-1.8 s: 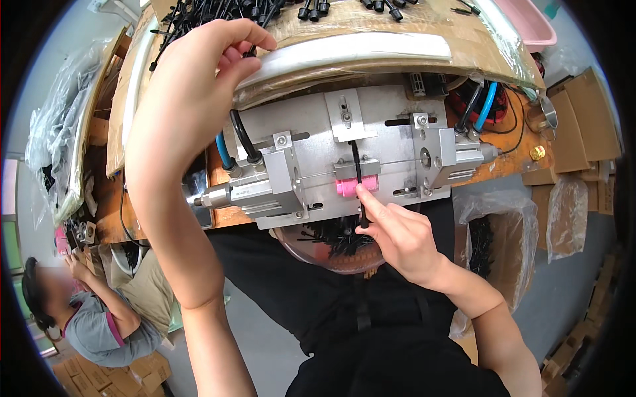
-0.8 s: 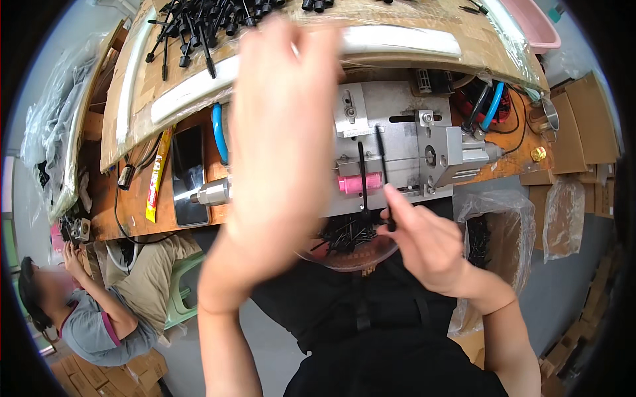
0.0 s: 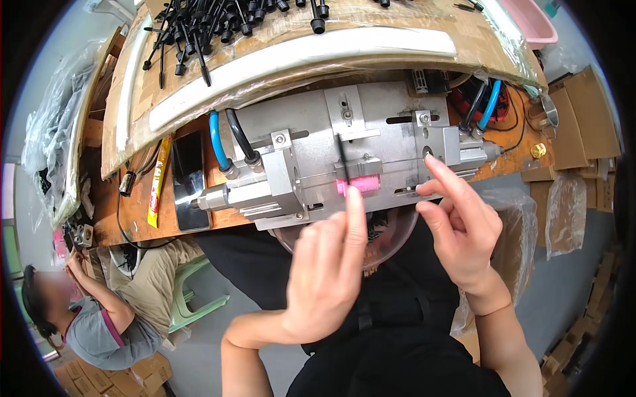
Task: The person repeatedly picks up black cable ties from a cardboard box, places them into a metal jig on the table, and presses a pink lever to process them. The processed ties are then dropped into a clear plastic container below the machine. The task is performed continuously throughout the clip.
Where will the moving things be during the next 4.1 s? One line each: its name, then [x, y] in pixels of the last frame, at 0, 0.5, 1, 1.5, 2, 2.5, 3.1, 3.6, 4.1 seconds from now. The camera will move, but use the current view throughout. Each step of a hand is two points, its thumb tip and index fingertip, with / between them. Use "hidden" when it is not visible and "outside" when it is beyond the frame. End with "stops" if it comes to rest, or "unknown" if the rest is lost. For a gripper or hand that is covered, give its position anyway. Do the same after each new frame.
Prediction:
black cable tie: [344, 164] [360, 165] hidden hidden hidden hidden hidden hidden hidden
black cable tie: [314, 10] [314, 10] [294, 15] [363, 166] [371, 199] hidden hidden hidden hidden
black cable tie: hidden hidden outside [395, 72] [405, 172] [359, 175] hidden hidden hidden
black cable tie: hidden hidden hidden outside outside [326, 44] [359, 164] hidden hidden
left hand: [342, 232]/[349, 181] [355, 228]/[366, 176] [296, 37]/[307, 3] [372, 229]/[369, 182] [372, 140]/[371, 68] [339, 75]/[348, 29] [357, 232]/[363, 179] outside outside
right hand: [412, 207]/[427, 157] [451, 175]/[457, 139] outside unknown

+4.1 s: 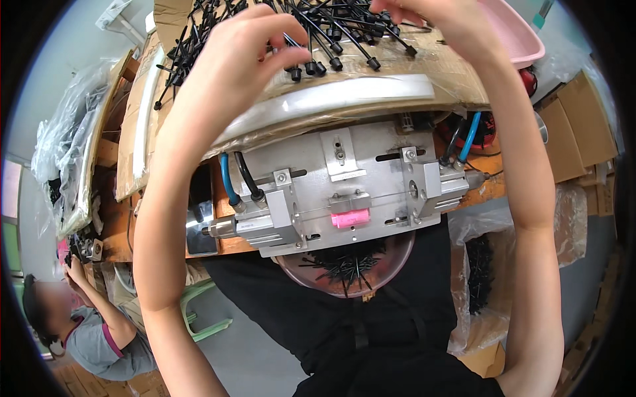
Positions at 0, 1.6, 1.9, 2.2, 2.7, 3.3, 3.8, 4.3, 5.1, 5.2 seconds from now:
black cable tie: [294, 44] [356, 214] hidden hidden hidden hidden hidden hidden hidden hidden
black cable tie: hidden [371, 216] [348, 212] [347, 218] hidden hidden hidden hidden hidden hidden
black cable tie: hidden hidden [253, 71] [330, 195] [353, 199] hidden hidden hidden hidden hidden
black cable tie: hidden hidden hidden hidden hidden [248, 81] [254, 110] hidden hidden hidden
black cable tie: hidden hidden hidden hidden hidden hidden [440, 75] [441, 64] [402, 53] [402, 53]
left hand: [298, 49]/[301, 33] [297, 129]/[302, 88] [259, 109]/[264, 87] [330, 261]/[329, 214] [352, 261]/[355, 211] [283, 121]/[286, 102] [282, 143]/[285, 131] [268, 70]/[271, 46] [260, 94]/[257, 83] [263, 98]/[261, 86]
right hand: outside [379, 255]/[377, 223] [358, 253]/[353, 216] [363, 273]/[351, 251] [369, 307]/[368, 297] [371, 42]/[358, 32] outside [456, 70]/[454, 56] [450, 6]/outside [462, 10]/[452, 4]

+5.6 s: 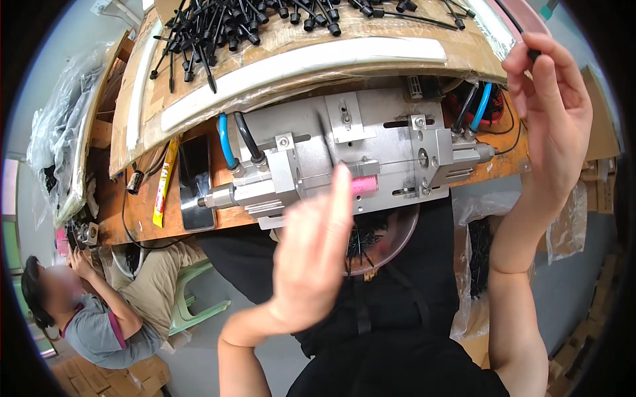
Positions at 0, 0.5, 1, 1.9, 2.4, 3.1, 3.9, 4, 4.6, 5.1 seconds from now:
black cable tie: [328, 144] [359, 165] [354, 207] hidden hidden hidden hidden hidden hidden hidden
black cable tie: [512, 22] [502, 70] [360, 180] hidden hidden hidden hidden hidden hidden hidden
black cable tie: hidden hidden hidden [474, 10] [360, 178] hidden hidden hidden hidden hidden
black cable tie: hidden hidden hidden hidden [337, 16] [362, 166] hidden hidden hidden hidden
black cable tie: hidden hidden hidden hidden hidden hidden hidden hidden [360, 163] [363, 198]
left hand: [329, 215]/[338, 161] [354, 231]/[362, 181] [351, 28]/[338, 13] [355, 231]/[361, 178] [334, 19]/[319, 8] [357, 234]/[362, 182] [329, 24]/[315, 13] [321, 23]/[312, 9] [360, 229]/[364, 178] [313, 28]/[317, 8]
right hand: [546, 66]/[521, 35] [507, 131]/[501, 113] [363, 232]/[362, 188] outside [371, 225]/[366, 194] outside [373, 226]/[363, 196] [375, 228]/[365, 196] [468, 12]/[467, 8] [376, 231]/[375, 190]

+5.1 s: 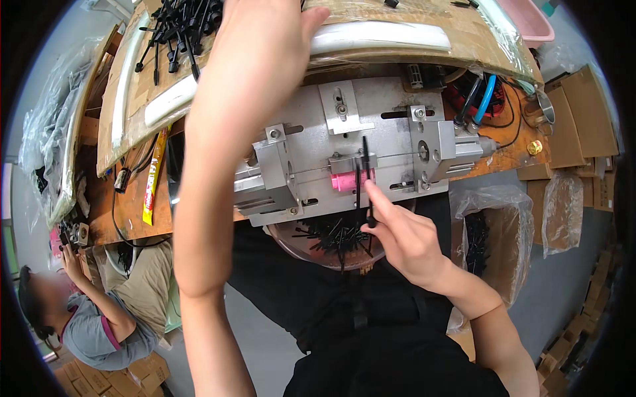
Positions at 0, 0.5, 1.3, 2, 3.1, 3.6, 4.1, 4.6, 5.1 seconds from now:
black cable tie: [368, 177] [350, 173] hidden hidden hidden hidden hidden hidden hidden
black cable tie: hidden [287, 87] [361, 166] hidden hidden hidden hidden hidden hidden
black cable tie: hidden hidden [409, 149] [355, 178] hidden hidden hidden hidden hidden
black cable tie: hidden hidden hidden [317, 146] [359, 189] hidden hidden hidden hidden
black cable tie: hidden hidden hidden hidden [383, 12] outside [462, 10] [520, 39] [378, 175]
black cable tie: hidden hidden hidden hidden hidden hidden [350, 51] [354, 159] [358, 175]
left hand: [306, 17]/outside [296, 172]/[308, 114] [323, 97]/[337, 55] [324, 225]/[338, 160] [302, 0]/outside outside [368, 64]/[348, 45] [351, 226]/[356, 176] [299, 63]/[309, 27]
right hand: [372, 226]/[370, 185] [391, 130]/[385, 83] [405, 208]/[410, 166] [393, 221]/[397, 170] [423, 11]/[420, 4] [455, 1]/outside [536, 24]/[526, 8] [549, 88]/[531, 58] [378, 223]/[383, 180]

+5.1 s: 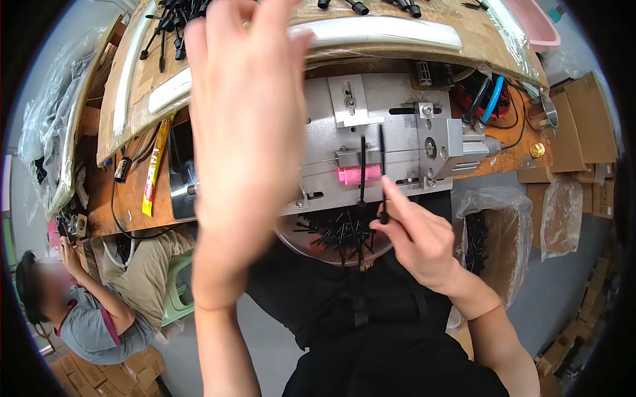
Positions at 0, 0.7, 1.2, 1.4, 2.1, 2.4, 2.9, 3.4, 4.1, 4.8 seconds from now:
black cable tie: hidden [340, 160] [360, 145] [360, 145] hidden hidden hidden hidden hidden hidden
black cable tie: hidden hidden hidden [445, 107] [365, 169] hidden hidden hidden hidden hidden
black cable tie: hidden hidden hidden hidden [336, 119] [351, 152] [360, 211] hidden hidden hidden
black cable tie: hidden hidden hidden hidden hidden hidden hidden [291, 6] [332, 116] [366, 165]
left hand: [306, 53]/[318, 16] [345, 227]/[353, 177] [359, 195]/[370, 139] [356, 18]/[345, 3] [329, 219]/[340, 152] [344, 222]/[352, 169] outside [281, 5]/outside [331, 191]/[345, 135] [329, 103]/[335, 52]
right hand: [382, 220]/[389, 176] outside unknown

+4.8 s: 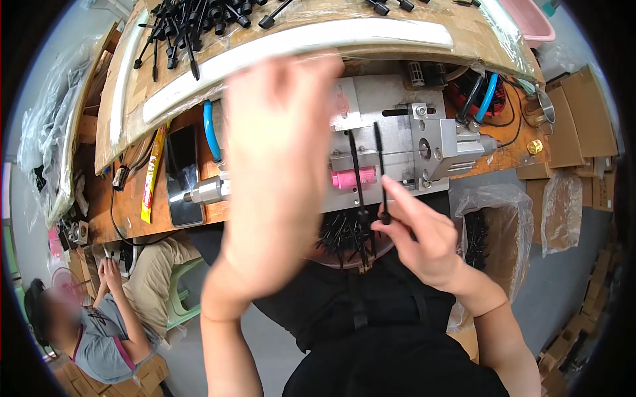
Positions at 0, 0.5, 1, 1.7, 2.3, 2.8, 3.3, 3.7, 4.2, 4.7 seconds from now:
black cable tie: [382, 171] [346, 173] [347, 178] hidden hidden hidden hidden hidden hidden hidden
black cable tie: hidden hidden [264, 37] [344, 162] [349, 163] hidden hidden hidden hidden hidden
black cable tie: hidden hidden outside [482, 117] [393, 169] [350, 174] hidden hidden hidden hidden
black cable tie: hidden hidden hidden hidden hidden hidden hidden outside [349, 158] [356, 183]
black cable tie: hidden hidden hidden hidden hidden hidden outside outside [506, 7] [371, 180]
left hand: [313, 111]/[315, 58] [272, 31]/[276, 22] [273, 145]/[278, 69] [343, 232]/[350, 181] [351, 235]/[346, 180] [323, 236]/[311, 177] outside outside [345, 231]/[350, 175] [279, 33]/outside
right hand: [378, 222]/[378, 180] [361, 215]/[353, 176] outside [456, 188]/[468, 154] [388, 222]/[394, 175] [364, 226]/[356, 177] outside outside [537, 57]/[508, 26] [368, 229]/[372, 182]

